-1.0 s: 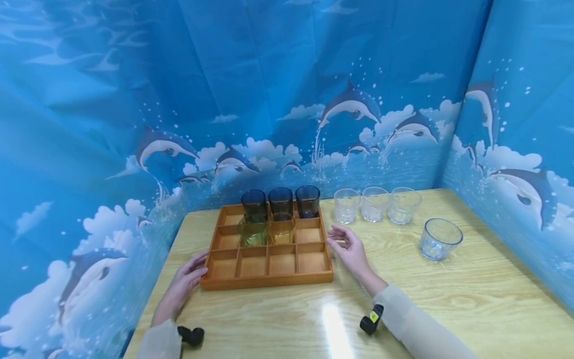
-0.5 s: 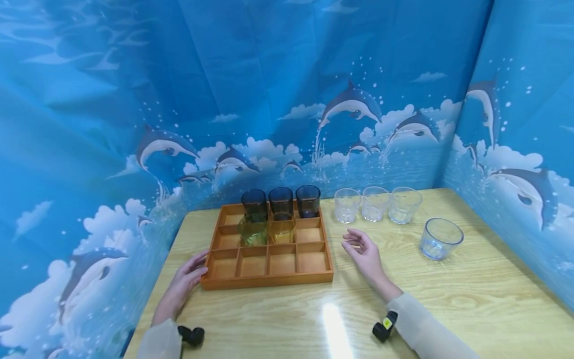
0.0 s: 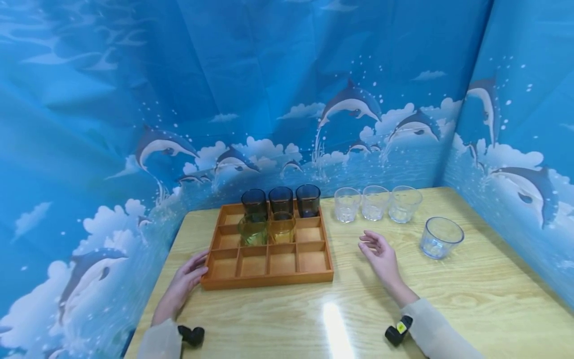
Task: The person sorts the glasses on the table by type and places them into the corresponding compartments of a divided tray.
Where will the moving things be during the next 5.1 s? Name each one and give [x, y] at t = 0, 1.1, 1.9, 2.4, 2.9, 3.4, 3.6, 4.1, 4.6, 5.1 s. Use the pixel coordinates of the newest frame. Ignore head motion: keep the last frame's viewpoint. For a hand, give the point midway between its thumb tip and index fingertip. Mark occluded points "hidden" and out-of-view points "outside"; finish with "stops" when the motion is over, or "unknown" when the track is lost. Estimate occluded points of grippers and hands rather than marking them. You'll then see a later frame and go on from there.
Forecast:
right hand: [362, 239] [400, 245] [432, 251] [455, 248] [459, 240] [453, 233] [453, 232] [447, 231] [444, 230] [436, 229]

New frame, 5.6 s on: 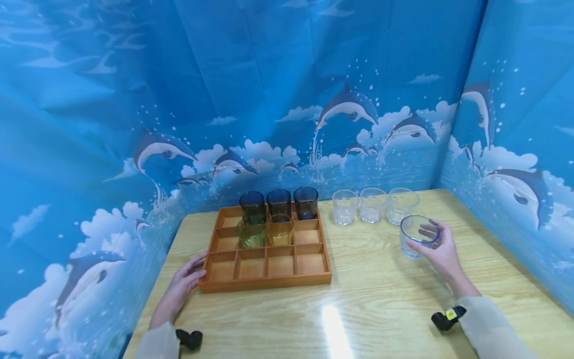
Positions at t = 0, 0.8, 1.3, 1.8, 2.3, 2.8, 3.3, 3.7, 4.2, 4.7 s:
blue-tinted glass: [418, 236] [400, 237] [388, 234] [372, 229] [353, 227] [335, 222] [320, 221] [312, 222] stops
right hand: [420, 230] [403, 232] [390, 228] [375, 225] [354, 222] [337, 218] [320, 215] [313, 217] stops

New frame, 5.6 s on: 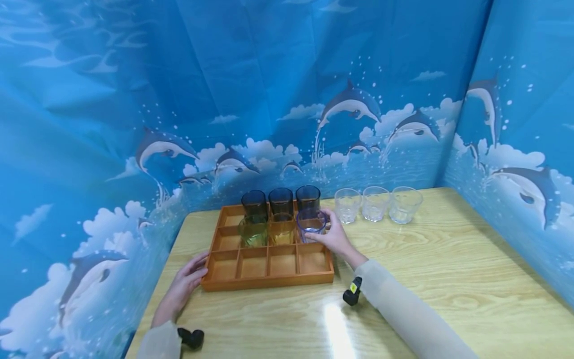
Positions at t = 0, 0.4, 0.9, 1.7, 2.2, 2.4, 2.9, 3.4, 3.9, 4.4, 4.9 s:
right hand: [313, 222] [314, 224] [319, 224] [341, 219] [354, 213] [353, 211] [352, 208] [348, 205] [345, 199] stops

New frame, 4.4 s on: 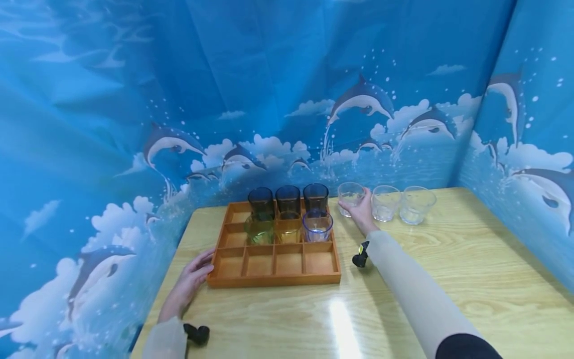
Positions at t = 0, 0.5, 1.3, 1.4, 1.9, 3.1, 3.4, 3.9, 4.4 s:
clear glass: [351, 199] [348, 202] [349, 210] [350, 211] [352, 217] [359, 233] [356, 233] [343, 236] [324, 239]
right hand: [352, 194] [350, 197] [352, 204] [351, 205] [356, 211] [362, 230] [359, 231] [347, 234] [327, 238]

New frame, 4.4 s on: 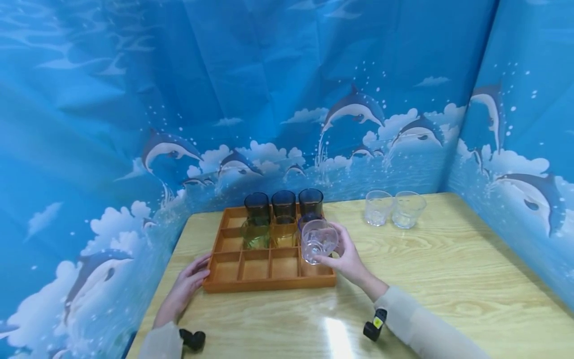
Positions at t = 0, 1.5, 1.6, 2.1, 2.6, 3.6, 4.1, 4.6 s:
clear glass: [319, 241] [256, 251] [255, 251] [252, 254] [251, 256] [252, 261] stops
right hand: [322, 241] [258, 248] [255, 248] [252, 252] [250, 253] [261, 257] [274, 255] [292, 248]

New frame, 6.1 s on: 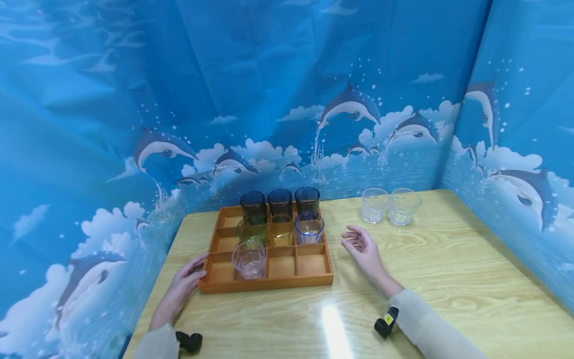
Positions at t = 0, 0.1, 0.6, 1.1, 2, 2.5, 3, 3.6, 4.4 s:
right hand: [345, 235] [347, 235] [359, 226] [373, 217] [375, 205] [373, 197] [373, 193] [370, 192] [368, 196]

